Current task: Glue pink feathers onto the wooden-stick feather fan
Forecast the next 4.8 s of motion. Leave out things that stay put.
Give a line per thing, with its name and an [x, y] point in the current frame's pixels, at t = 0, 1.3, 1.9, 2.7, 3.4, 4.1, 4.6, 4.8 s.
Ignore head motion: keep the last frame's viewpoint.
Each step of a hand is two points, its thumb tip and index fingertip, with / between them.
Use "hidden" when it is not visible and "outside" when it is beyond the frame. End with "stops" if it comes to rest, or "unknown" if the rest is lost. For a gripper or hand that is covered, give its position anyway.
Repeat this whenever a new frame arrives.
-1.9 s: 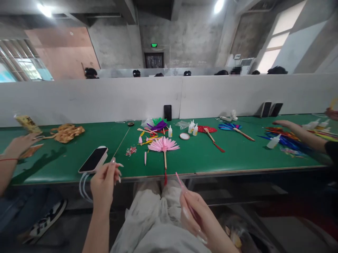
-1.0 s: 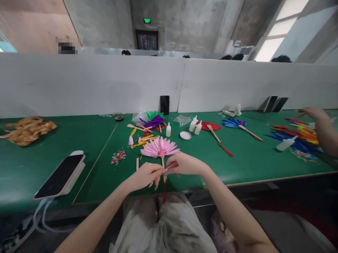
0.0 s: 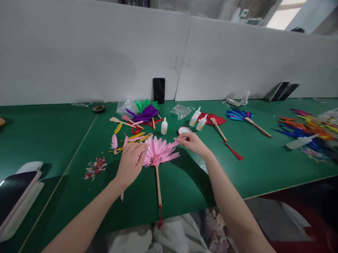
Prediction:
pink feather: [171, 146] [166, 152] [164, 151] [149, 145] [150, 143] stops
left hand: [144, 151]/[148, 147] [144, 157]/[148, 153] [145, 156]/[149, 152] [152, 155]/[149, 160] [155, 146]/[150, 150] [157, 147]/[150, 150] [156, 148]/[149, 145] [154, 142]/[150, 138]
right hand: [175, 139]/[177, 143] [169, 146]/[172, 151] [167, 146]/[169, 151] [158, 144]/[153, 133] [154, 176]/[157, 156] [153, 177]/[155, 155] [154, 176]/[154, 157] [155, 176]/[152, 158]

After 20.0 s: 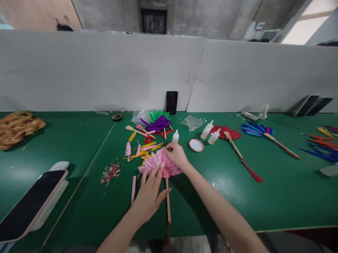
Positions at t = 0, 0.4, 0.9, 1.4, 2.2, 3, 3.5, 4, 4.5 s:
right hand: [165, 150]/[164, 152] [165, 149]/[165, 151] [166, 149]/[165, 151] [167, 149]/[166, 150] [172, 142]/[168, 150] [175, 141]/[170, 147] [179, 139]/[174, 145] [180, 138]/[175, 145] [181, 137]/[177, 146]

